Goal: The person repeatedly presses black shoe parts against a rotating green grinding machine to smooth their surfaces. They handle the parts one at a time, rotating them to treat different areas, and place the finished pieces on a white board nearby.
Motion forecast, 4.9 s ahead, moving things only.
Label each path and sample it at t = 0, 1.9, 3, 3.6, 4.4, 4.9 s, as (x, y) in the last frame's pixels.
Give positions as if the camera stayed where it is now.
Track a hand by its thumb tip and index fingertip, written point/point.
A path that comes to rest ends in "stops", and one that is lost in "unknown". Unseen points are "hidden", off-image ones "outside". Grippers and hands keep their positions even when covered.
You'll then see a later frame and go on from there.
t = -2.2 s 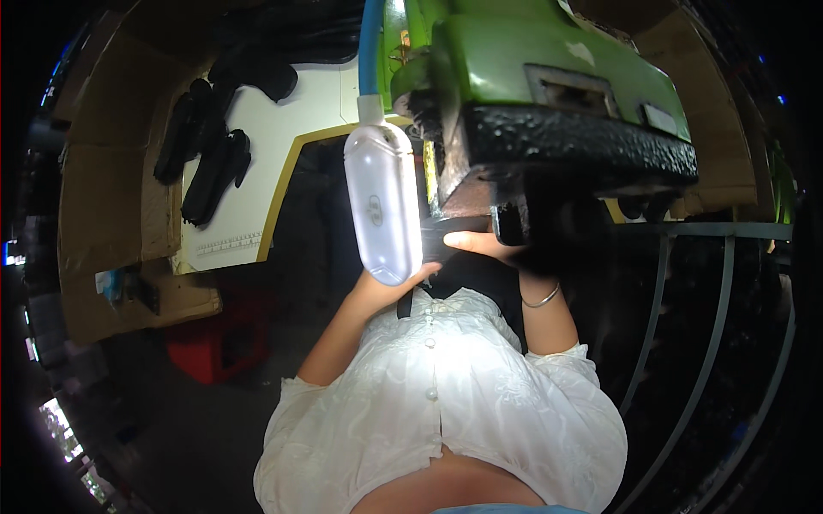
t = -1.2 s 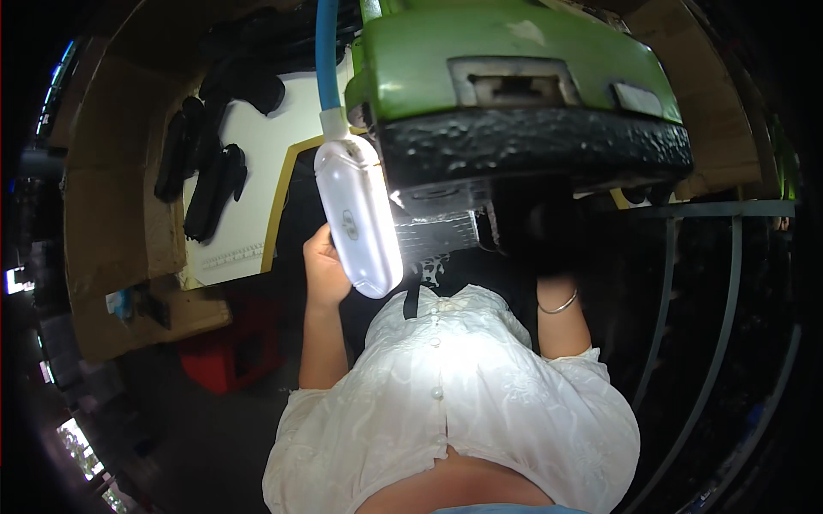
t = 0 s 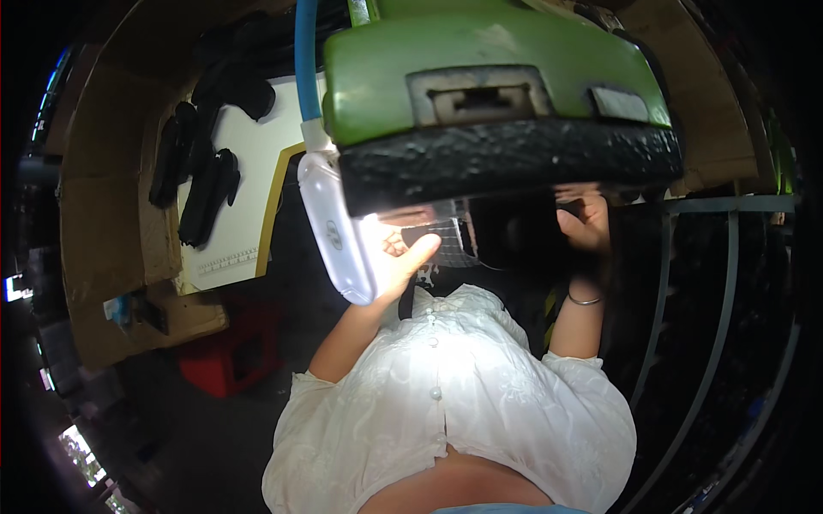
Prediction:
black shoe sole: (207, 198) (458, 249) (449, 255) (480, 240) (458, 266) (535, 12)
left hand: (437, 228)/(415, 249) (478, 239)/(464, 226) (434, 269)/(426, 245) (456, 238)/(444, 217) (449, 287)/(442, 277) (356, 219)/(347, 205)
right hand: (552, 217)/(547, 199) (420, 286)/(417, 270) (449, 233)/(449, 216) (544, 231)/(545, 210) (445, 248)/(444, 214) (546, 22)/(550, 9)

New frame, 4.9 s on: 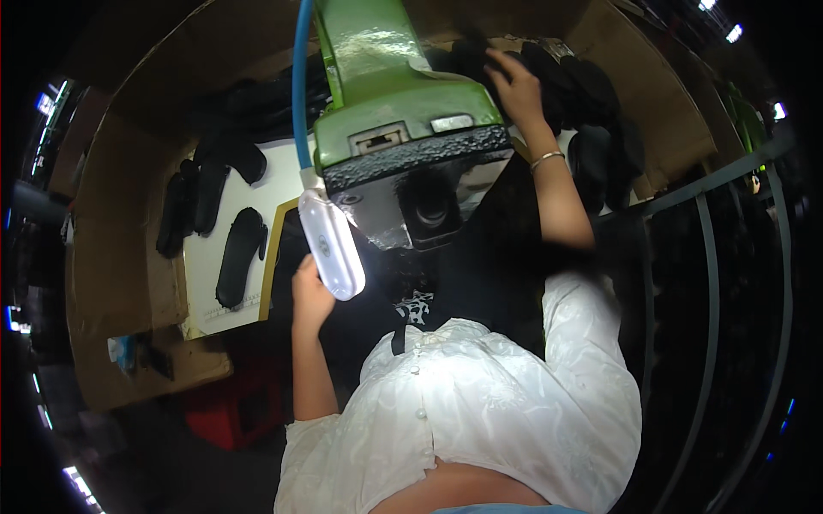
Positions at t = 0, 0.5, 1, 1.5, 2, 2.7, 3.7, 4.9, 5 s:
black shoe sole: (239, 257) (248, 264) (435, 276) (450, 260) (397, 274) (446, 264) (504, 224) hidden hidden
black shoe sole: (210, 193) (210, 193) (210, 193) (210, 193) (210, 193) (210, 193) (210, 193) (453, 277) (461, 272)
left hand: (344, 267)/(336, 254) (272, 310)/(256, 297) (442, 274)/(427, 260) (437, 274)/(426, 259) (358, 296)/(350, 281) (426, 277)/(418, 264) (416, 279)/(406, 261) (437, 292)/(423, 266) (461, 285)/(452, 267)
right hand: (490, 67)/(492, 54) (457, 219)/(448, 206) (416, 322)/(414, 303) (532, 241)/(532, 201) (420, 276)/(423, 237) (505, 279)/(497, 257) (529, 194)/(542, 177) (418, 324)/(411, 297) (412, 322)/(405, 300)

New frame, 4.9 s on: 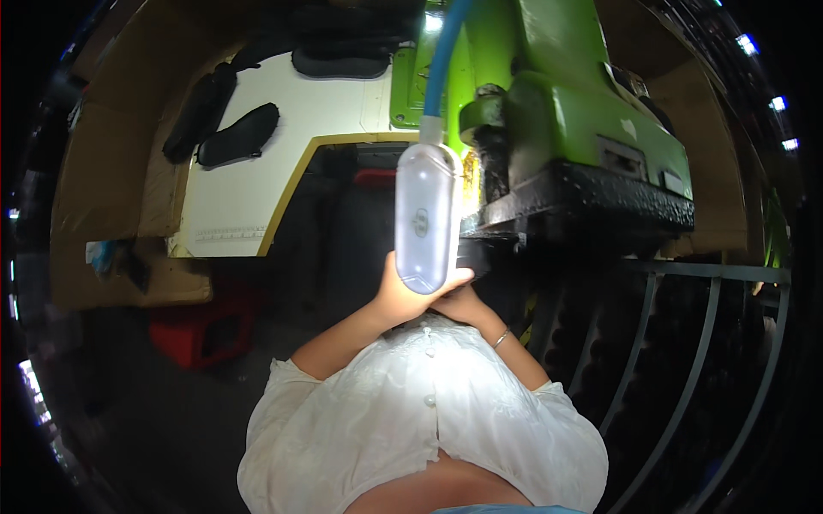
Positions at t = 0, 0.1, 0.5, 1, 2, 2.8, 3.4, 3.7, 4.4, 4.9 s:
black shoe sole: (465, 262) (476, 259) (483, 272) (470, 254) (514, 244) (478, 287) (661, 229) (663, 225) (667, 216) (667, 216)
black shoe sole: (239, 136) (239, 136) (239, 136) (239, 136) (239, 136) (239, 136) (239, 136) (270, 150) (460, 261) (455, 281)
left hand: (459, 276)/(453, 245) (484, 276)/(480, 255) (478, 267)/(476, 228) (427, 254)/(420, 227) (470, 248)/(463, 244) (453, 295)/(445, 286) (286, 158)/(261, 133) (298, 181)/(285, 169) (421, 241)/(404, 214) (462, 259)/(460, 241)
right hand: (419, 298)/(420, 269) (414, 295)/(414, 271) (481, 315)/(479, 291) (520, 268)/(521, 249) (558, 253)/(561, 233) (460, 258)/(480, 196) (680, 212)/(687, 210) (625, 213)/(629, 206) (460, 277)/(457, 261) (421, 305)/(420, 279)

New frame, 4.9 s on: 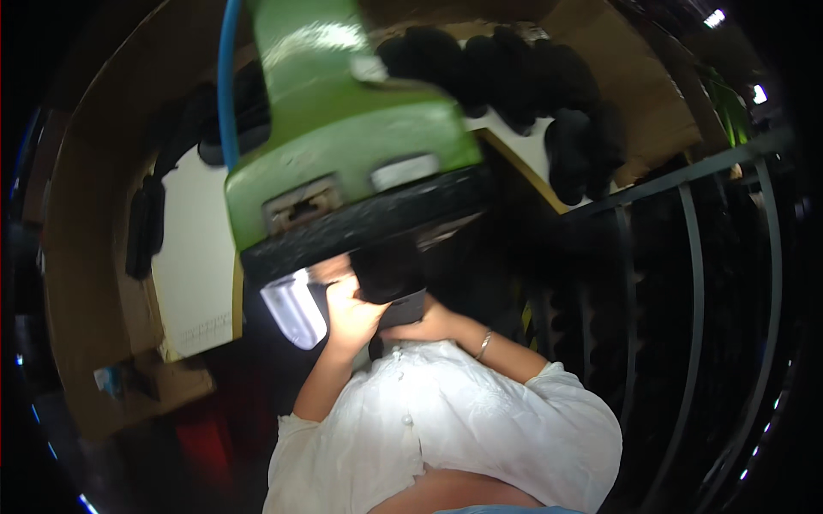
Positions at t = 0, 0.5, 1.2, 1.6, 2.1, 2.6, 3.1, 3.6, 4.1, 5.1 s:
black shoe sole: (403, 308) (397, 285) (370, 284) (427, 265) (355, 288) (465, 240) hidden hidden hidden hidden
stack of black shoe soles: (230, 99) (230, 99) (230, 99) (230, 99) (230, 99) (230, 99) (230, 99) (238, 107) (178, 216) (164, 277)
left hand: (398, 287)/(391, 270) (376, 295)/(362, 272) (410, 283)/(397, 262) (408, 278)/(396, 262) (315, 294)/(302, 270) (418, 318)/(410, 295) (305, 201)/(297, 194) (300, 79)/(276, 55) (226, 209)/(217, 170) (421, 270)/(409, 266)
right hand: (387, 337)/(380, 312) (474, 274)/(466, 241) (394, 282)/(392, 252) (493, 250)/(494, 230) (393, 283)/(390, 252) (420, 234)/(424, 204) (445, 85)/(453, 60) (496, 220)/(504, 201) (445, 236)/(446, 222) (387, 323)/(381, 293)

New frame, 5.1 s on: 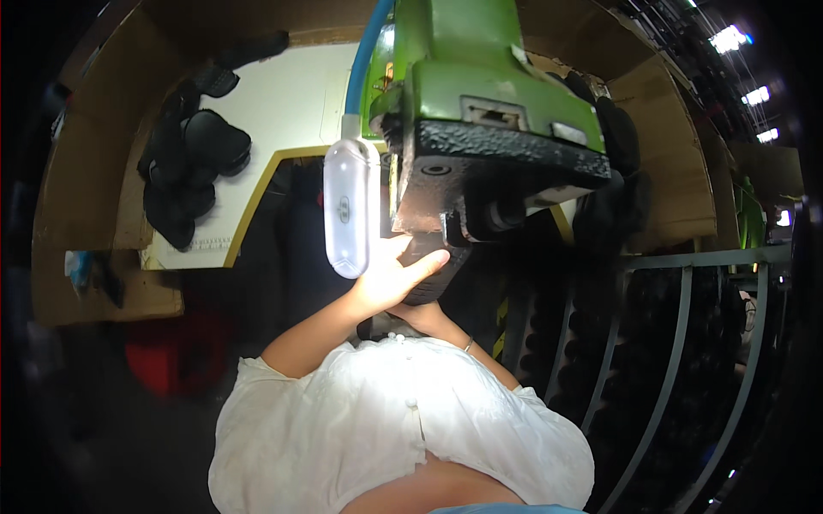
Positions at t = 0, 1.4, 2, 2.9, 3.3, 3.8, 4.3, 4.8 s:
black shoe sole: (428, 270) (449, 249) (435, 259) (666, 194) (628, 186) hidden hidden hidden
black shoe sole: (213, 137) (213, 137) (213, 137) (213, 137) (213, 137) (239, 137) (420, 260) (442, 259)
left hand: (441, 259)/(428, 253) (423, 267)/(416, 249) (383, 259)/(370, 240) (269, 178)/(252, 151) (250, 167)/(241, 149) (247, 168)/(244, 158) (441, 262)/(437, 237) (420, 269)/(405, 231)
right hand: (383, 302)/(387, 272) (421, 257)/(424, 231) (500, 245)/(503, 219) (646, 210)/(659, 207) (621, 195)/(632, 189) (497, 235)/(498, 230) (386, 301)/(384, 284) (500, 268)/(505, 233)

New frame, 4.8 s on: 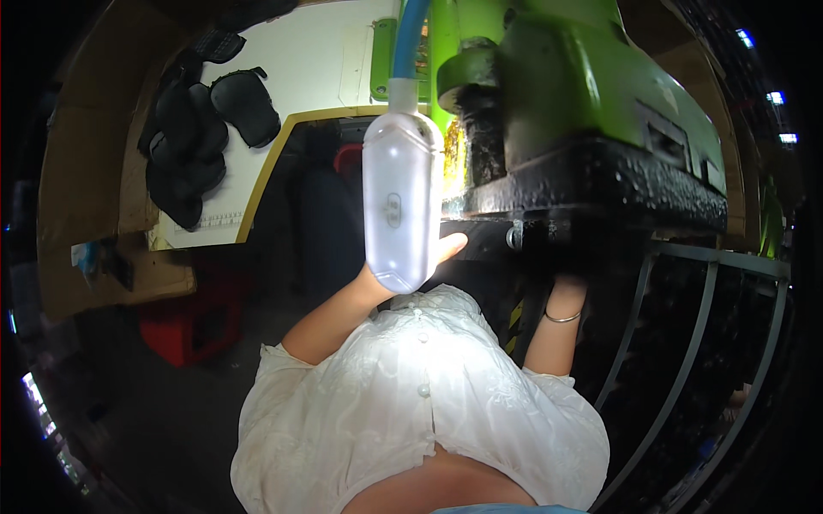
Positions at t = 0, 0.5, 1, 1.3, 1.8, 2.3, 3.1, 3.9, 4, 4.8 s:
black shoe sole: (486, 243) (441, 230) (467, 250) (464, 238) (450, 255) (663, 196) hidden hidden hidden hidden
black shoe sole: (246, 108) (246, 108) (246, 108) (246, 108) (246, 108) (246, 108) (456, 243) (435, 237) (440, 239) (470, 239)
left hand: (457, 249)/(441, 205) (371, 241)/(369, 226) (456, 242)/(446, 210) (427, 240)/(415, 206) (415, 267)/(407, 247) (280, 154)/(258, 122) (473, 249)/(466, 219) (378, 248)/(371, 225) (398, 261)/(396, 238) (446, 240)/(428, 219)
right hand: (541, 251)/(547, 212) (459, 232)/(459, 215) (460, 279)/(462, 232) (525, 242)/(532, 211) (449, 247)/(470, 200) (653, 205)/(668, 201) (407, 280)/(410, 250) (464, 254)/(473, 216) (450, 245)/(462, 203) (547, 239)/(556, 212)

